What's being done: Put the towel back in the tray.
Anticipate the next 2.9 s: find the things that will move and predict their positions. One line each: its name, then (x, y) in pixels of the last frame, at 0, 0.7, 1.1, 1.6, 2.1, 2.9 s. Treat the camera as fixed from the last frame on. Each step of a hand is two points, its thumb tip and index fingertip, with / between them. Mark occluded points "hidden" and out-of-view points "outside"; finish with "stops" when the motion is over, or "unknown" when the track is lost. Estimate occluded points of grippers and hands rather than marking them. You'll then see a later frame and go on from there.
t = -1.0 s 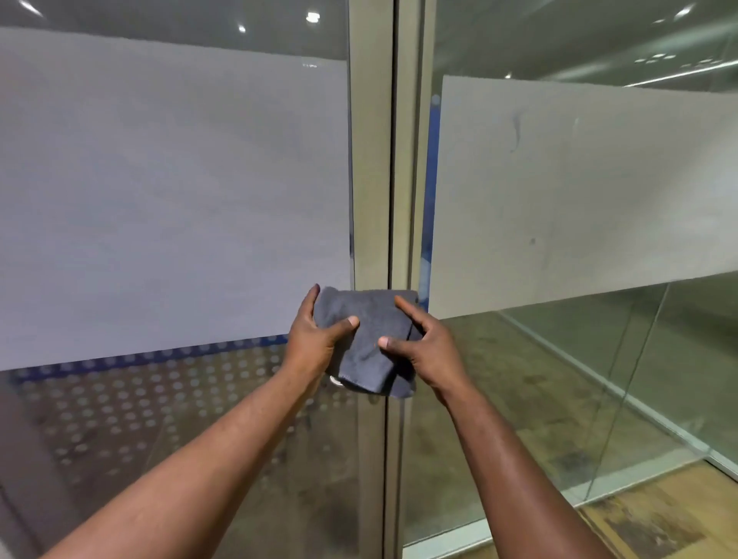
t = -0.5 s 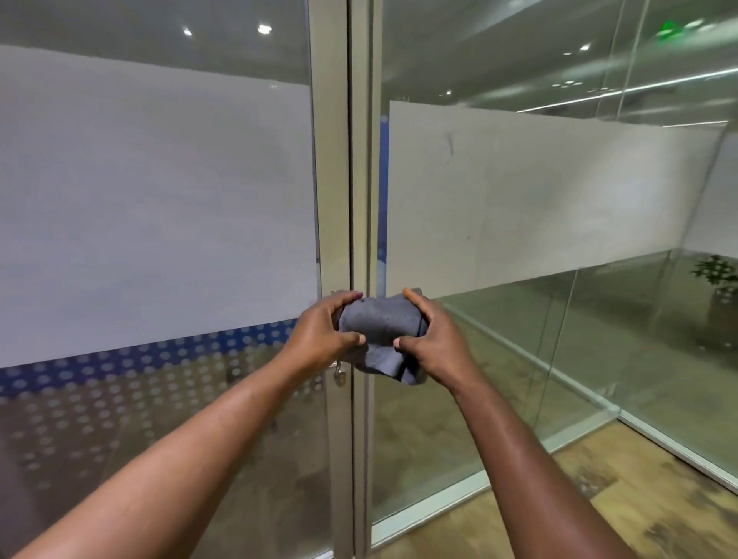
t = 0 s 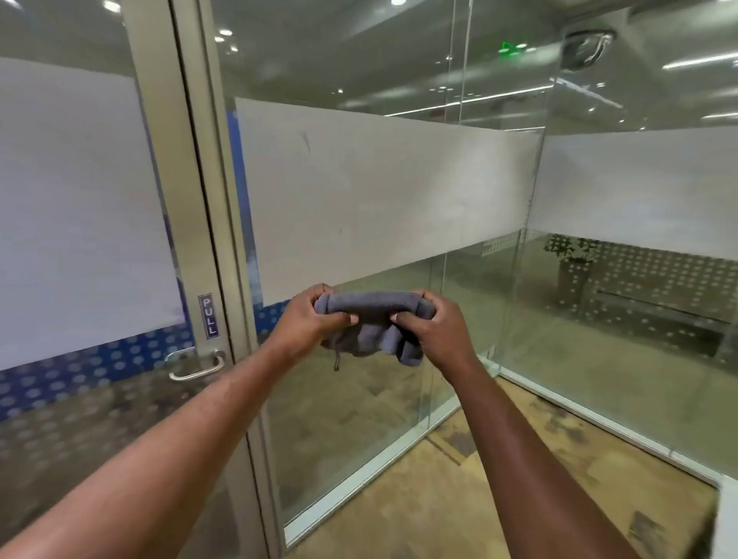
gray folded towel: (375, 323) (664, 376) outside outside outside outside
left hand: (351, 321)/(337, 313) (622, 366)/(615, 353) outside outside outside outside
right hand: (395, 318)/(402, 312) (723, 386)/(719, 375) outside outside outside outside

